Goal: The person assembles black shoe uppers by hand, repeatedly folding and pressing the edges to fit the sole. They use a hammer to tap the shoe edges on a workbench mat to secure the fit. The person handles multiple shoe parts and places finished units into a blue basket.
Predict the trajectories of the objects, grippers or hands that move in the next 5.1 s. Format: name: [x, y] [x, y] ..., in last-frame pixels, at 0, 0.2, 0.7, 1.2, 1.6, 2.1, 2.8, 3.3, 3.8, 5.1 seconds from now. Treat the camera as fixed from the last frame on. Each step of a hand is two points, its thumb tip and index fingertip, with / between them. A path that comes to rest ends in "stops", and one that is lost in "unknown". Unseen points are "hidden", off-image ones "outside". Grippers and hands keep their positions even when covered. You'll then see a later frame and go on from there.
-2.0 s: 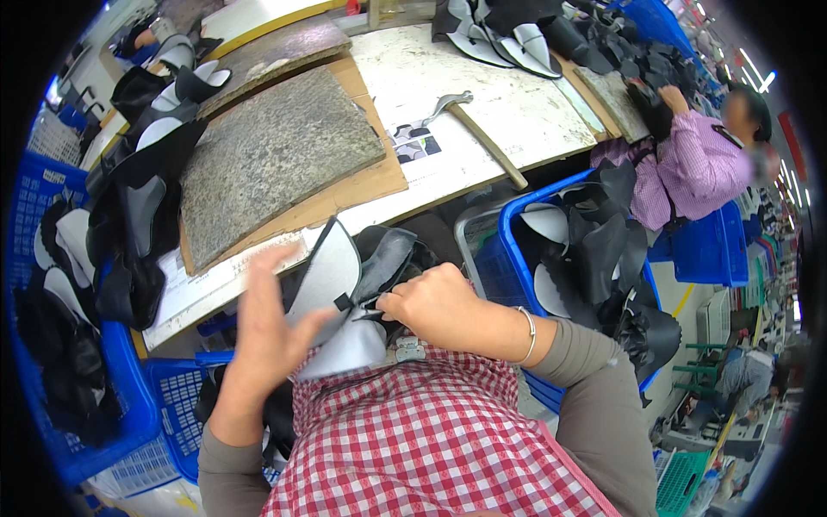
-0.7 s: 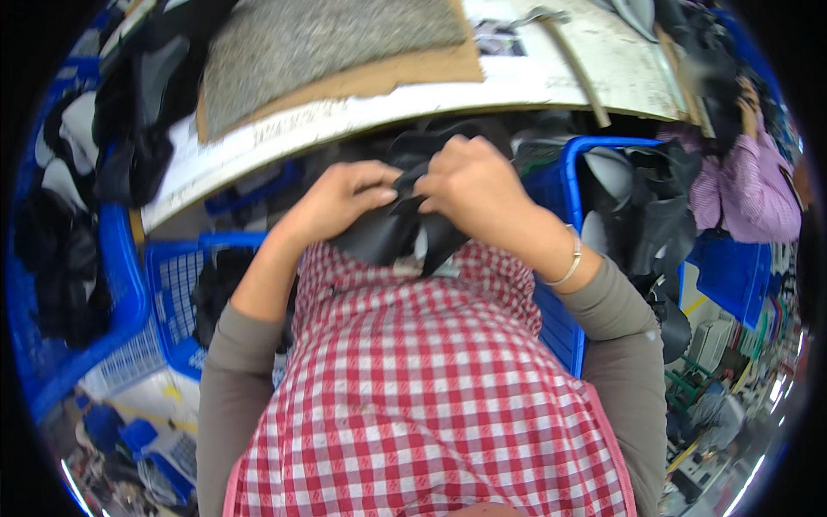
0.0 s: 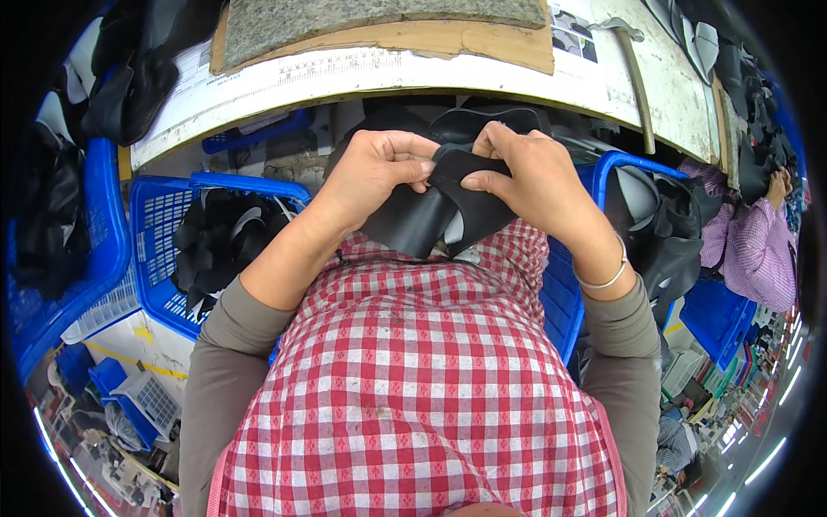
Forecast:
claw hammer with wooden handle: [634, 78] [634, 78] [634, 78] [634, 78] [634, 78] [634, 78] [634, 78] [634, 78] [634, 78] [665, 51]
black shoe upper with gray lining: [437, 194] [438, 196] [438, 200] [438, 201] [443, 202] [443, 209] [450, 211] [454, 214] [446, 206] outside
left hand: [431, 168]/[446, 156] [430, 170]/[447, 157] [438, 179]/[441, 173] [433, 204]/[444, 182] [436, 206]/[437, 194] [444, 217]/[467, 170] [448, 199]/[460, 177] [452, 205]/[460, 189] [423, 213]/[422, 198] outside
right hand: [468, 182]/[486, 151] [467, 182]/[485, 155] [468, 177]/[487, 143] [478, 203]/[490, 157] [485, 193]/[504, 176] [482, 205]/[509, 186] [482, 203]/[497, 200] [473, 209]/[498, 200] [486, 213]/[492, 194] [651, 69]/[652, 65]

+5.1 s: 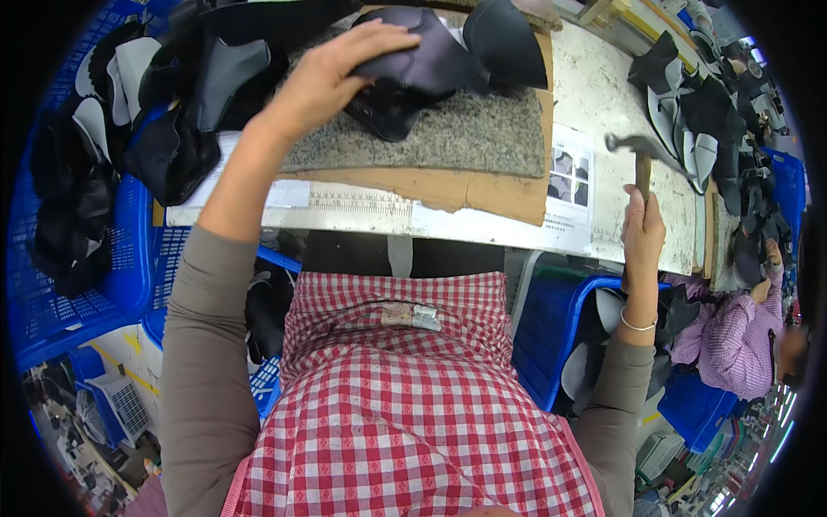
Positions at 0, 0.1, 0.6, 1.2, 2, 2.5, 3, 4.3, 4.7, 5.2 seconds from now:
claw hammer with wooden handle: [642, 174] [572, 172] [463, 75] [436, 121] [510, 153] [516, 141] [529, 131] [497, 196] [471, 116] [447, 143]
black shoe upper with gray lining: [433, 62] [434, 76] [414, 78] [424, 61] [441, 99] [441, 118] [423, 100] hidden hidden hidden
black shoe upper with gray lining: [235, 67] [235, 67] [235, 67] [235, 67] [235, 67] [235, 67] [235, 67] [389, 58] [451, 97] [457, 96]
left hand: [376, 73]/[422, 39] [397, 57]/[424, 31] [396, 54]/[412, 27] [371, 110]/[343, 79] [431, 73]/[468, 28] [413, 139]/[428, 70] [421, 135]/[409, 65] [310, 63]/[347, 22] [433, 67]/[451, 48] [464, 70]/[440, 46]
right hand: [625, 197]/[628, 191] [573, 205]/[579, 198] [451, 114]/[481, 117] [443, 144]/[462, 141] [507, 177]/[524, 162] [513, 162]/[533, 161] [512, 163]/[523, 156] [496, 229]/[508, 224] [471, 161]/[498, 158] [456, 168]/[480, 158]

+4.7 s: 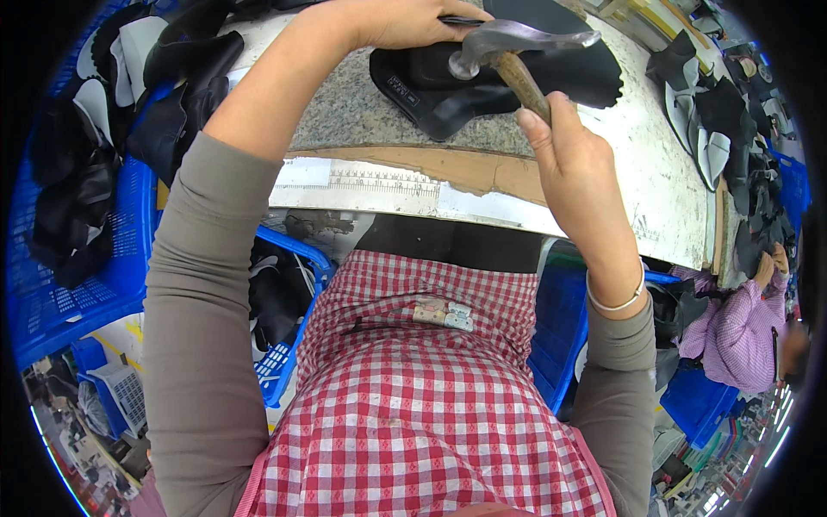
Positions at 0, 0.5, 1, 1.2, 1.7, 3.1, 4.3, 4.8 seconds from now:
claw hammer with wooden handle: [522, 83] [493, 114] [537, 122] [521, 117] [514, 91] [523, 85] [535, 151] [547, 134]
black shoe upper with gray lining: [485, 71] [488, 69] [489, 42] [489, 51] [438, 79] [432, 87] hidden hidden
left hand: [477, 38]/[490, 23] [505, 44]/[476, 22] [447, 63]/[431, 6] [423, 81]/[392, 48] [543, 48]/[508, 24] [429, 90]/[424, 38] outside outside
right hand: [514, 129]/[538, 130] [495, 137]/[517, 130] [532, 139]/[546, 137] [524, 141]/[537, 139] [522, 125]/[539, 122] [516, 116]/[536, 117] [531, 166]/[537, 163] [540, 154]/[549, 145]

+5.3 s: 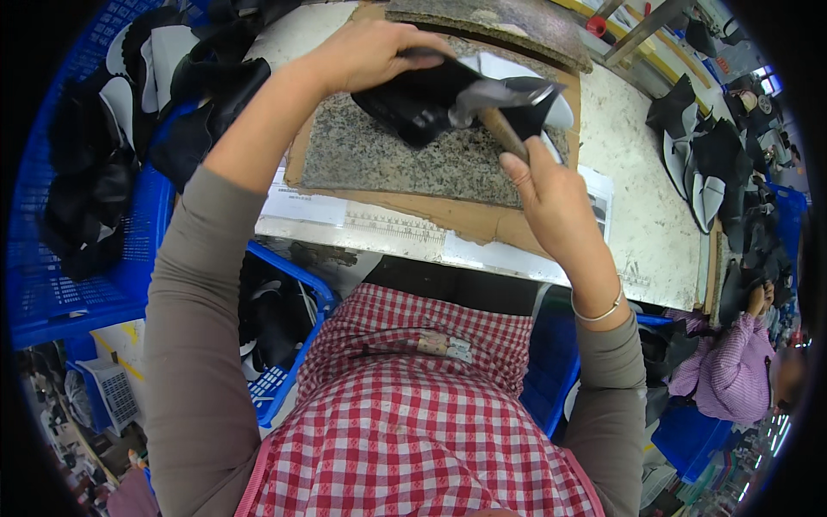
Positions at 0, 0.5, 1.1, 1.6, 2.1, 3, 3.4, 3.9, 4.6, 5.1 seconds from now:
claw hammer with wooden handle: [503, 131] [474, 109] [478, 137] [504, 150] [492, 173] [486, 144] [534, 140] [514, 198] [498, 187] [517, 156]
black shoe upper with white lining: [452, 97] [453, 93] [463, 89] [405, 127] [426, 113] [389, 164] [437, 8] outside hidden hidden
black leather shoe upper: [194, 132] [194, 132] [194, 132] [194, 132] [194, 132] [194, 132] [194, 132] [209, 144] [501, 147] [491, 143]
left hand: [422, 65]/[450, 50] [448, 53]/[451, 44] [380, 82]/[368, 39] [473, 91]/[501, 54] [435, 74]/[476, 45] [402, 150]/[397, 92] outside [203, 169]/[182, 134] [446, 147]/[483, 116] [496, 95]/[498, 80]
right hand: [504, 163]/[526, 164] [466, 134]/[493, 138] [476, 159]/[494, 158] [502, 177]/[523, 173] [494, 194]/[512, 194] [474, 187]/[498, 185] [526, 165]/[531, 172] [510, 219]/[514, 228] [498, 210]/[516, 202] [510, 186]/[531, 186]

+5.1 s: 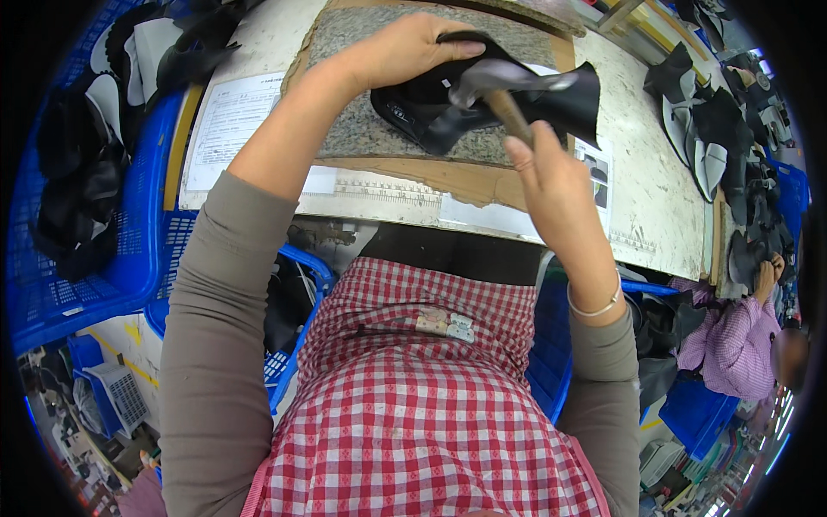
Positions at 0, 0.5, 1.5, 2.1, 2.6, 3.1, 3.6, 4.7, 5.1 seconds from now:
claw hammer with wooden handle: [509, 114] [497, 115] [498, 98] [558, 178] [499, 151] [499, 131] [471, 96] [537, 184] [490, 234]
black leather shoe upper: [478, 97] [488, 76] [503, 88] [392, 31] [425, 105] [447, 89] [416, 97] hidden hidden
left hand: [482, 52]/[484, 40] [484, 26]/[480, 25] [463, 56]/[469, 22] outside [390, 81]/[412, 29] [398, 108]/[415, 74] [410, 88]/[412, 64] outside/[210, 2] outside/[214, 0]
right hand: [503, 144]/[525, 145] [498, 127]/[523, 133] [505, 120]/[525, 125] [559, 217]/[567, 196] [498, 174]/[515, 172] [504, 151]/[523, 148] [475, 122]/[501, 128] [524, 201]/[534, 197] [485, 249]/[499, 235]

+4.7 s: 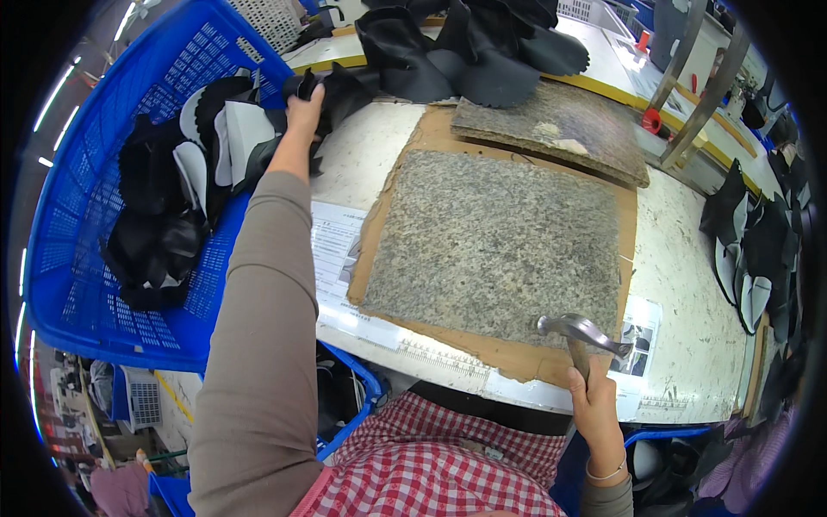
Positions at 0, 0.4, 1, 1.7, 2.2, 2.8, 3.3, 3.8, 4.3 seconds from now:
claw hammer with wooden handle: [580, 355] [527, 402] [569, 380] [587, 316] [558, 305] [545, 310] [554, 382] [574, 344] [545, 394]
black leather shoe upper: [331, 93] [344, 77] [555, 277] [549, 264] [556, 261] [561, 250] [517, 228] [526, 258] [533, 267]
left hand: [324, 85]/[302, 97] [300, 96]/[304, 102] [466, 270]/[521, 253] [520, 227]/[550, 217] [526, 226]/[549, 213] [500, 277]/[478, 230] [535, 130]/[560, 112] [518, 230]/[555, 195] [508, 249]/[553, 215]
right hand: [565, 372]/[576, 367] [520, 414]/[535, 403] [555, 405]/[568, 400] [565, 350]/[585, 351] [557, 328]/[579, 323] [541, 329]/[558, 325] [555, 415]/[567, 392] [569, 366]/[575, 357] [541, 414]/[543, 404]

